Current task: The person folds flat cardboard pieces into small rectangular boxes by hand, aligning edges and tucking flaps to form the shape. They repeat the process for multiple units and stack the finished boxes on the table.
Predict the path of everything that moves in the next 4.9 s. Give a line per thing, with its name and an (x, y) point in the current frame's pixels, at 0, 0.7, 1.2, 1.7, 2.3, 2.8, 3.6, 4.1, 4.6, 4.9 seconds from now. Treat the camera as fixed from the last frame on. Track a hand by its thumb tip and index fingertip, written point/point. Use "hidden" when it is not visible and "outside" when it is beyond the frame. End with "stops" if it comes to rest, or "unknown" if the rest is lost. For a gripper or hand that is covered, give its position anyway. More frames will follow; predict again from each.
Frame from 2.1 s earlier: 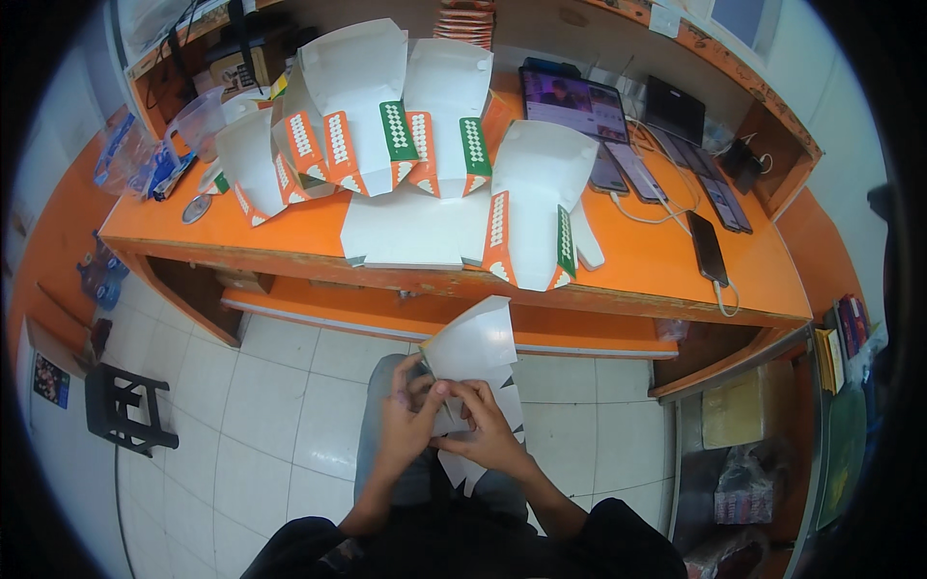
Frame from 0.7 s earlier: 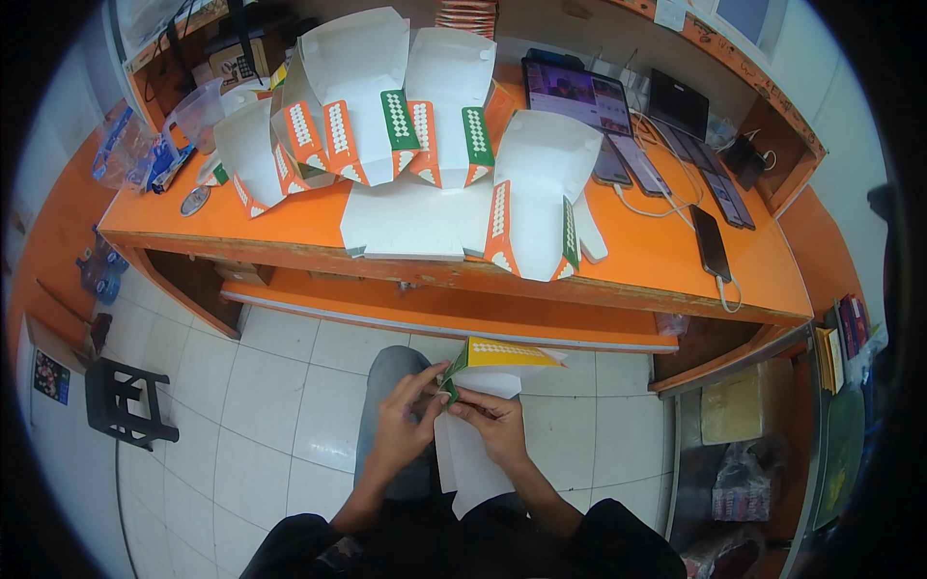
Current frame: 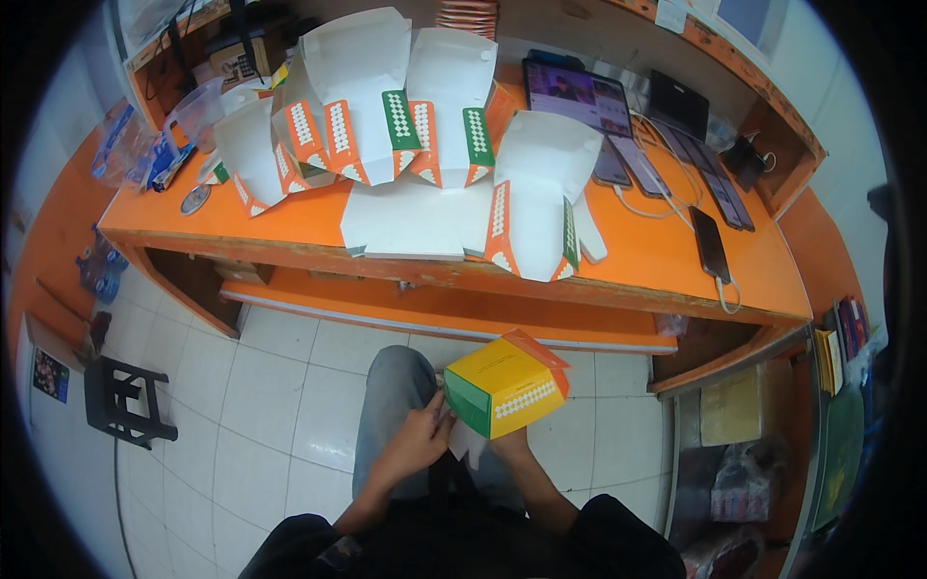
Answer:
yellow, green and orange cardboard box: (500, 391) (468, 372) (499, 395) (482, 396) (481, 383) (503, 382) (509, 377) (515, 385) stops
left hand: (455, 411)/(446, 377) (433, 405)/(428, 393) (441, 409)/(429, 412) (432, 407)/(425, 414) (423, 401)/(423, 405) (444, 414)/(442, 411) (454, 407)/(451, 406) (455, 413)/(453, 414) (454, 416)/(450, 416) (455, 407)/(455, 409)
right hand: (462, 402)/(474, 373) (433, 424)/(435, 396) (454, 408)/(455, 401) (439, 435)/(437, 412) (433, 432)/(430, 410) (451, 416)/(448, 407) (461, 417)/(455, 409) stops

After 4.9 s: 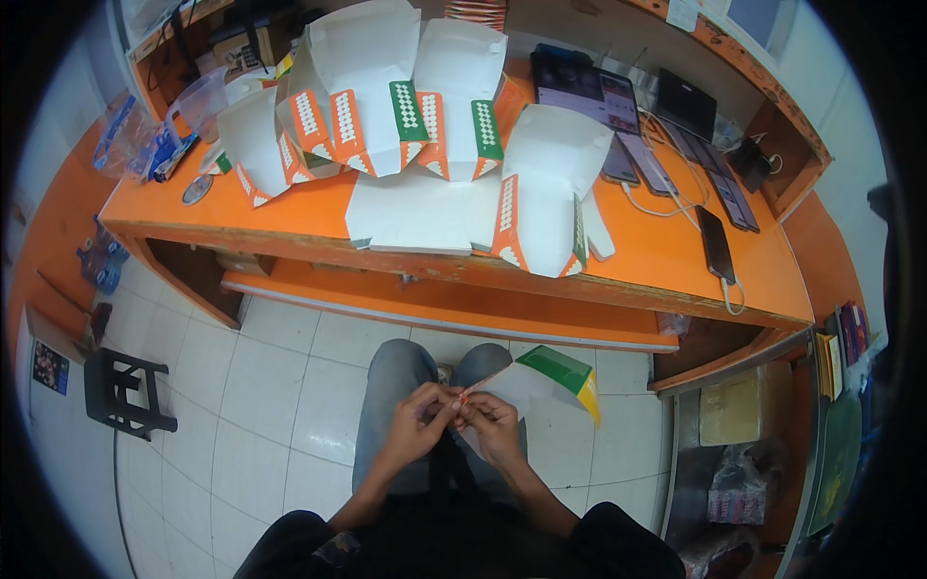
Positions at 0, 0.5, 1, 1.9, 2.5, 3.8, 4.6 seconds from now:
yellow, green and orange cardboard box: (521, 388) (521, 382) (426, 337) (447, 371) (401, 427) (409, 449) (403, 438)
left hand: (458, 403)/(457, 405) (455, 397)/(448, 395) (378, 363)/(372, 367) (435, 410)/(425, 389) (448, 429)/(442, 408) (448, 429)/(443, 409) (446, 419)/(443, 397)
right hand: (463, 407)/(458, 400) (457, 399)/(453, 390) (480, 392)/(490, 380) (476, 408)/(474, 393) (467, 394)/(465, 391) (469, 407)/(462, 393) (464, 410)/(470, 391)

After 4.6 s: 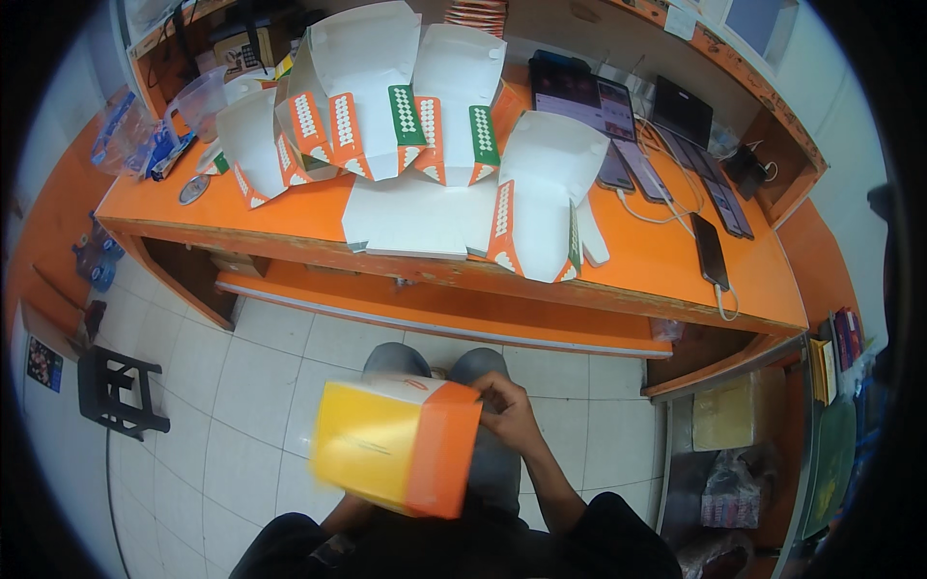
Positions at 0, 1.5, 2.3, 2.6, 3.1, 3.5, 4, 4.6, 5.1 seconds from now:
yellow, green and orange cardboard box: (397, 441) (404, 364) (374, 369) (425, 368) (419, 376) (406, 389) (413, 413) stops
left hand: (439, 423)/(436, 401) (453, 404)/(446, 390) (402, 380)/(384, 362) (427, 389)/(432, 372) (436, 401)/(436, 386) (426, 391)/(420, 376) (439, 398)/(435, 384) (443, 399)/(440, 386) (439, 399)/(431, 388)
right hand: (458, 414)/(464, 395) (456, 395)/(458, 392) (424, 438)/(424, 409) (428, 424)/(447, 373) (460, 393)/(462, 389) (447, 404)/(446, 393) (460, 397)/(453, 394) (458, 393)/(451, 392) (454, 396)/(445, 392)

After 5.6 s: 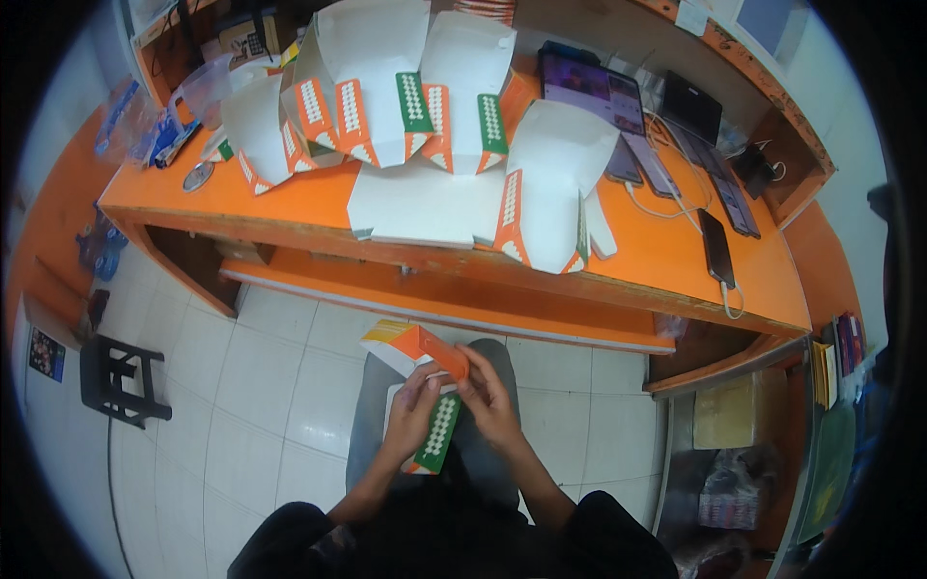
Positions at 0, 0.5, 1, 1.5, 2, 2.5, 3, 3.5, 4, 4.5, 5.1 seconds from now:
yellow, green and orange cardboard box: (423, 388) (427, 389) (428, 371) (434, 410) (428, 405) (417, 407) (435, 409) (440, 414) (435, 398) (477, 376) (477, 345)
left hand: (436, 378)/(447, 363) (449, 383)/(458, 355) (438, 370)/(442, 363) (436, 371)/(435, 365) (448, 384)/(450, 372) (443, 386)/(438, 370) (450, 393)/(452, 382) (466, 411)/(459, 388) (440, 377)/(431, 356) (414, 386)/(393, 350) (418, 386)/(410, 373)
right hand: (458, 383)/(461, 349) (476, 367)/(471, 353) (447, 398)/(463, 360) (471, 381)/(472, 366) (461, 379)/(462, 369) (459, 387)/(454, 379) (454, 394)/(460, 352) (458, 397)/(460, 366) (442, 396)/(458, 347) (490, 365)/(504, 343) (460, 396)/(475, 385)

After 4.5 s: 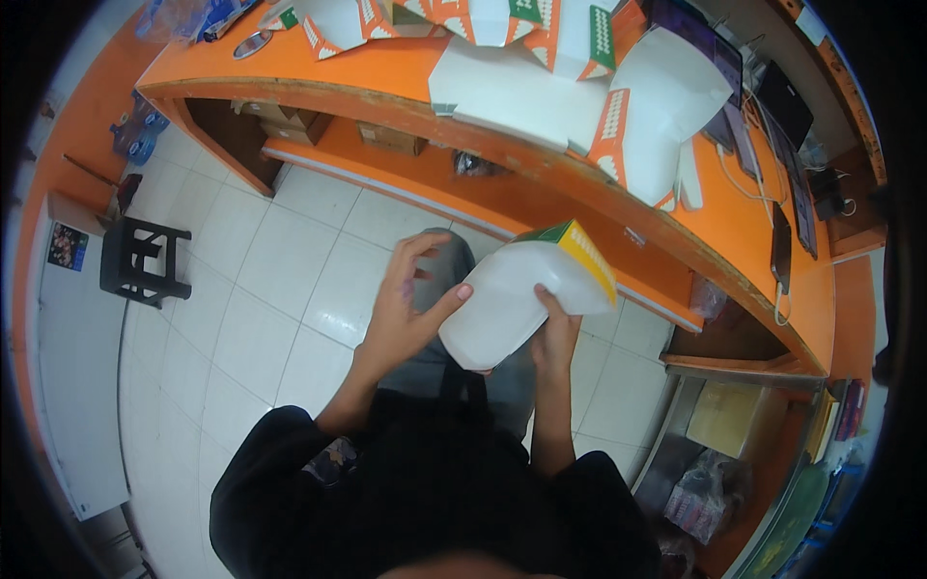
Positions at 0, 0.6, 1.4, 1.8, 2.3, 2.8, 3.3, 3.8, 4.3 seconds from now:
yellow, green and orange cardboard box: (521, 294) (532, 261) (509, 230) (522, 233) (493, 258) (470, 295) (485, 295) (483, 284) (477, 273)
left hand: (460, 290)/(445, 245) (462, 290)/(454, 275) (462, 311)/(453, 265) (456, 322)/(468, 294) (460, 362)/(451, 327) (399, 327)/(429, 263) (439, 310)/(435, 252) (429, 287)/(428, 245) (461, 288)/(438, 238)
right hand: (538, 286)/(556, 266) (501, 312)/(518, 303) (487, 323)/(503, 272) (498, 339)/(503, 295) (507, 340)/(501, 333) (508, 366)/(511, 365) (496, 347)/(501, 288) (504, 323)/(519, 278) (504, 314)/(531, 283)

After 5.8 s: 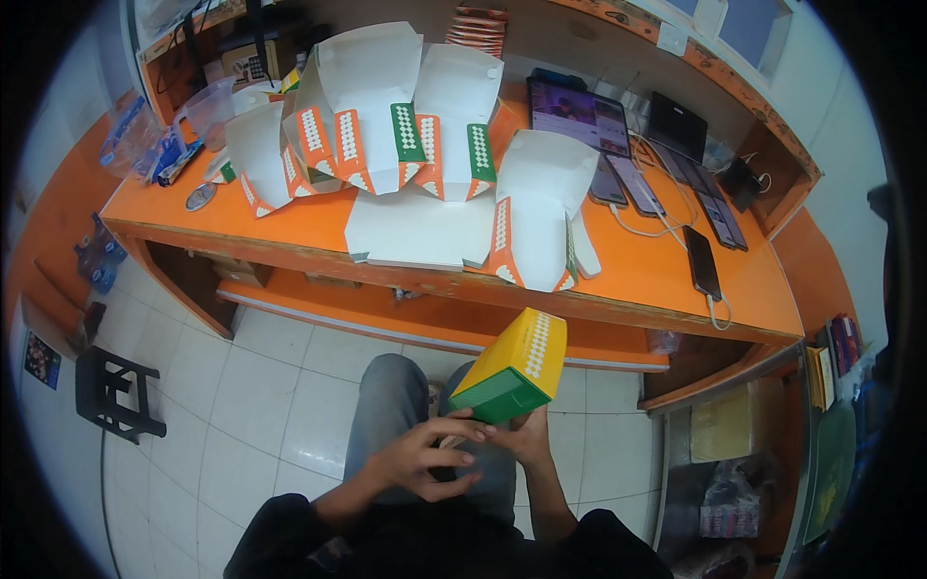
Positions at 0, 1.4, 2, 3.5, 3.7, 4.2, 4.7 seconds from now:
yellow, green and orange cardboard box: (510, 376) (570, 318) (478, 366) (362, 397) (363, 390) (377, 372) (404, 386)
yellow, green and orange cardboard box: (540, 210) (514, 268) (479, 336) (366, 404) (367, 396) (379, 366) (408, 381)
yellow, green and orange cardboard box: (456, 123) (456, 123) (456, 123) (480, 119) (483, 75) (430, 388) (426, 382)
left hand: (474, 467)/(469, 452) (527, 349)/(495, 213) (466, 369)/(441, 267) (321, 435)/(309, 388) (326, 426)/(299, 369) (366, 428)/(347, 316) (398, 418)/(388, 354)
right hand: (479, 431)/(510, 366) (491, 352)/(499, 321) (439, 401)/(443, 361) (440, 95)/(496, 45) (468, 51)/(539, 8) (422, 451)/(406, 337) (384, 420)/(438, 316)

